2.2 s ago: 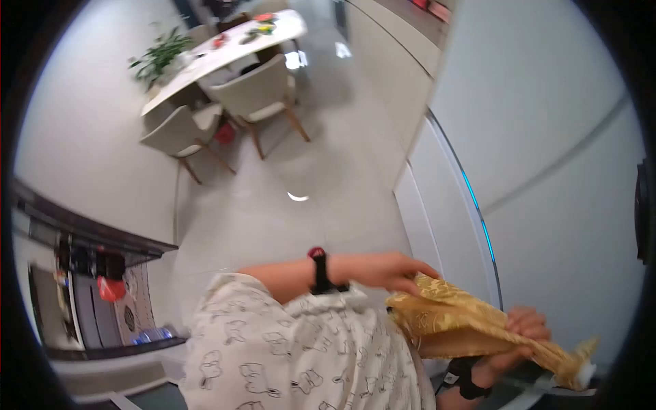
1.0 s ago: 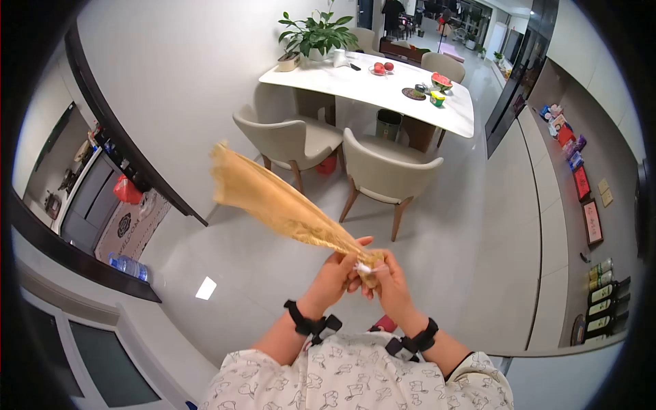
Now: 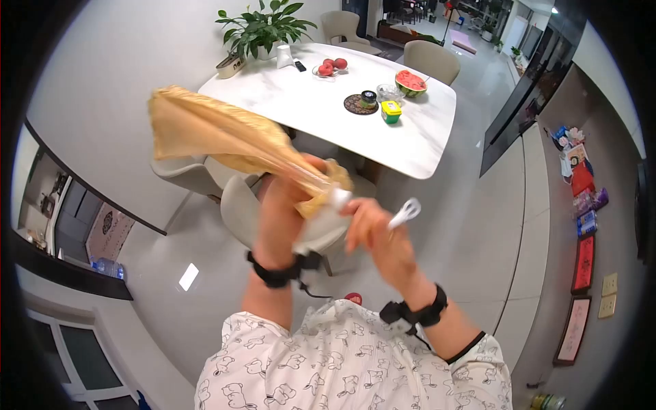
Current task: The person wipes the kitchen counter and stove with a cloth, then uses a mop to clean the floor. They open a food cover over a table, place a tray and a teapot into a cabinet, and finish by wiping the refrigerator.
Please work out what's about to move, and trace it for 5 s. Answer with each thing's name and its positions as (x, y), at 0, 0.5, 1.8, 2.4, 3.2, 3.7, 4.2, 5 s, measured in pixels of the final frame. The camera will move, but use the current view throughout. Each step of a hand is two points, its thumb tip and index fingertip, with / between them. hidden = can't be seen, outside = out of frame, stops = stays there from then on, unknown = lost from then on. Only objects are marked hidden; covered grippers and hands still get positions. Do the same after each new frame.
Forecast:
gold mesh food cover: (236, 138) (385, 62) (394, 38) (440, 58) (455, 169) (431, 204) (404, 315) (378, 300)
left hand: (287, 173)/(307, 170) (375, 71)/(391, 76) (389, 13)/(377, 11) (431, 43)/(423, 37) (456, 162)/(465, 161) (434, 214)/(439, 207) (405, 278)/(410, 268) (420, 273)/(419, 268)
right hand: (378, 214)/(362, 245) (464, 122)/(462, 137) outside/(395, 3) (456, 39)/(457, 50) (468, 154)/(463, 156) (457, 203)/(453, 199) (432, 255)/(429, 250) (444, 256)/(442, 252)

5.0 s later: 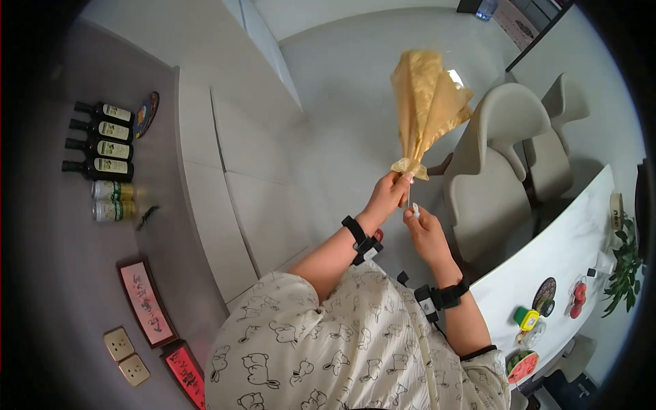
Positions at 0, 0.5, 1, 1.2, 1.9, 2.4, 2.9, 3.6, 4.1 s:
gold mesh food cover: (425, 108) (430, 61) (471, 28) (395, 74) (473, 7) (612, 94) hidden hidden hidden
left hand: (409, 177)/(411, 186) (414, 205)/(414, 190) (452, 164)/(450, 149) (451, 165)/(454, 154) (459, 210)/(448, 199) (485, 155)/(476, 138) (477, 85)/(478, 99) outside (626, 127)/(611, 128)
right hand: (408, 214)/(408, 220) (430, 229)/(425, 220) (471, 159)/(472, 150) (481, 173)/(470, 164) (452, 245)/(453, 245) (465, 252)/(465, 250) (461, 280)/(466, 280) (491, 330)/(493, 325) (584, 314)/(618, 287)

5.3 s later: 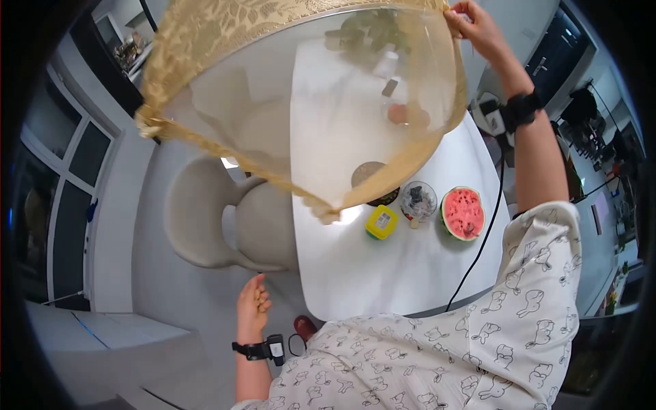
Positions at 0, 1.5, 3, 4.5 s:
gold mesh food cover: (308, 87) (343, 148) (351, 138) (372, 124)
green tub with yellow lid: (381, 222) (358, 200) (343, 173) (343, 173)
clear glass bowl: (418, 200) (418, 200) (386, 152) (392, 148)
left hand: (254, 279)/(262, 278) (363, 214)/(367, 213) (384, 187)/(383, 191) (305, 261)/(301, 258)
right hand: (449, 13)/(451, 12) (376, 61)/(378, 55) (384, 67)/(389, 61) (418, 65)/(417, 64)

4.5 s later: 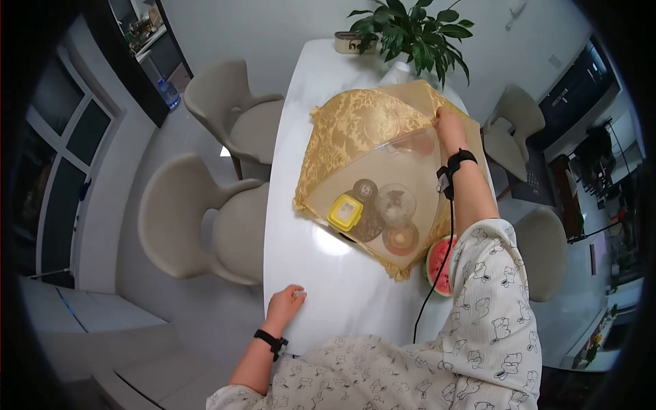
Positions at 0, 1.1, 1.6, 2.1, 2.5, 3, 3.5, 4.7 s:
gold mesh food cover: (384, 169) (390, 163) (373, 182) (361, 190) (367, 193) (384, 193) (388, 195) (394, 201)
half watermelon with spoon: (442, 265) (442, 265) (442, 265) (442, 265) (442, 265) (442, 265) (470, 276) (467, 294)
left hand: (304, 295)/(300, 291) (308, 298)/(305, 295) (308, 295)/(304, 292) (310, 293)/(305, 289) (291, 294)/(287, 288) (269, 243)/(261, 227) (288, 229)/(278, 209) (340, 269)/(334, 263)
right hand: (439, 119)/(439, 116) (425, 114)/(425, 111) (408, 135)/(410, 130) (395, 141)/(397, 134) (418, 152)/(416, 134) (468, 320)/(464, 319) (454, 294)/(449, 282) (465, 315)/(460, 306)

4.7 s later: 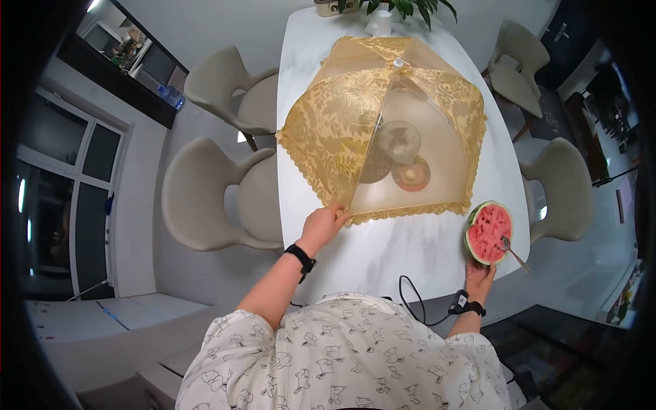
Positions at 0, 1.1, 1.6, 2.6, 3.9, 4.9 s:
gold mesh food cover: (384, 131) (228, 192) hidden hidden hidden hidden
half watermelon with spoon: (489, 233) (290, 321) hidden hidden hidden hidden
blue cloth: (108, 205) (108, 205) (108, 205) (108, 205) (118, 198) (104, 284)
left hand: (344, 216)/(338, 211) (158, 339)/(162, 337) (114, 300)/(117, 299) (103, 296)/(105, 295) (105, 285)/(107, 289) (103, 285)/(103, 286)
right hand: (493, 261)/(488, 251) (216, 303)/(225, 304) (124, 269)/(127, 266) (109, 261)/(111, 261) (124, 196)/(121, 191) (113, 283)/(112, 284)

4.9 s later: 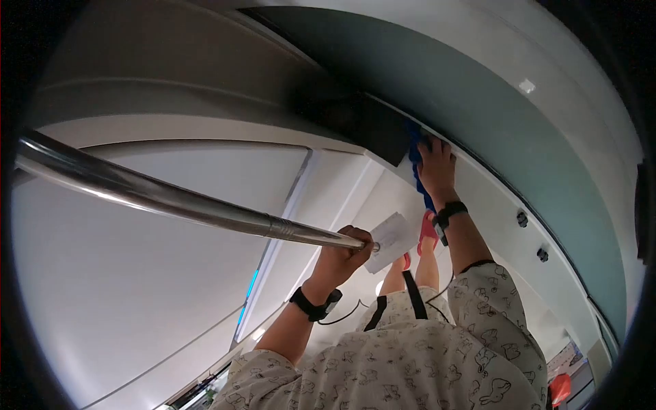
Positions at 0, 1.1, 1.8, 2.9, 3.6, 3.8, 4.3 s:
blue cloth: (418, 159) (454, 180) (478, 267) (551, 309) stops
flat mop with metal pole: (266, 225) (267, 224) (260, 170) (519, 188) hidden hidden hidden
left hand: (371, 246)/(368, 242) (370, 248)/(367, 241) (400, 195)/(397, 190) (443, 231)/(429, 212) (344, 218)/(344, 205) (307, 232)/(305, 222) (327, 250)/(328, 242)
right hand: (421, 159)/(421, 146) (464, 190)/(459, 176) (487, 265)/(485, 255) (486, 304)/(501, 282) (529, 280)/(535, 263) (558, 306)/(564, 293) (584, 324)/(590, 306)

